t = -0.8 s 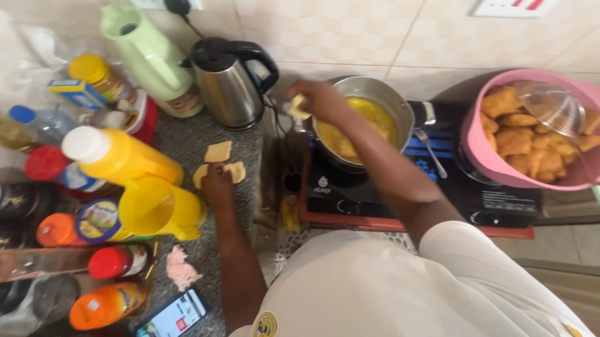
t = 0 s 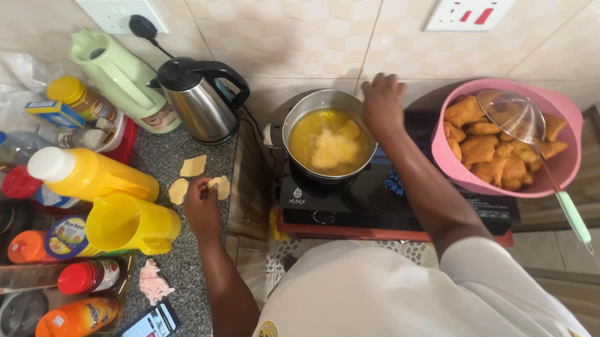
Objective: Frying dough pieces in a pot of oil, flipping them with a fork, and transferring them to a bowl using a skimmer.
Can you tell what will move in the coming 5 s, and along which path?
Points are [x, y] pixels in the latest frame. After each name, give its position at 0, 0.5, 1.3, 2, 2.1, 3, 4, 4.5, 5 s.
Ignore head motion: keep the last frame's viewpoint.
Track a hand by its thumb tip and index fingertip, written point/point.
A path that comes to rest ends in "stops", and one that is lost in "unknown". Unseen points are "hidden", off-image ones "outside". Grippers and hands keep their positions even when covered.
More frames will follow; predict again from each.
rounded flat dough piece: [219, 186] [279, 192] [300, 157] hidden hidden hidden hidden hidden hidden
squarish flat dough piece: [193, 166] [193, 166] [193, 166] [193, 166] [193, 166] [199, 169] [321, 118] [296, 142] hidden
oval flat dough piece: [178, 191] [178, 191] [178, 191] hidden hidden hidden [222, 204] [239, 214] [275, 193]
left hand: [214, 186]/[210, 181] [272, 185]/[263, 168] [245, 196]/[246, 186] [188, 183]/[180, 178] [186, 181]/[178, 178] [179, 181]/[183, 183] [213, 203]/[214, 197] [233, 212]/[231, 206] [267, 191]/[265, 177]
right hand: [367, 102]/[366, 92] [282, 175]/[270, 173] [280, 139]/[301, 158] [199, 163]/[199, 151] [197, 163]/[195, 153] [203, 170]/[203, 163] [318, 117]/[317, 106] [299, 143]/[297, 135] [273, 170]/[263, 169]

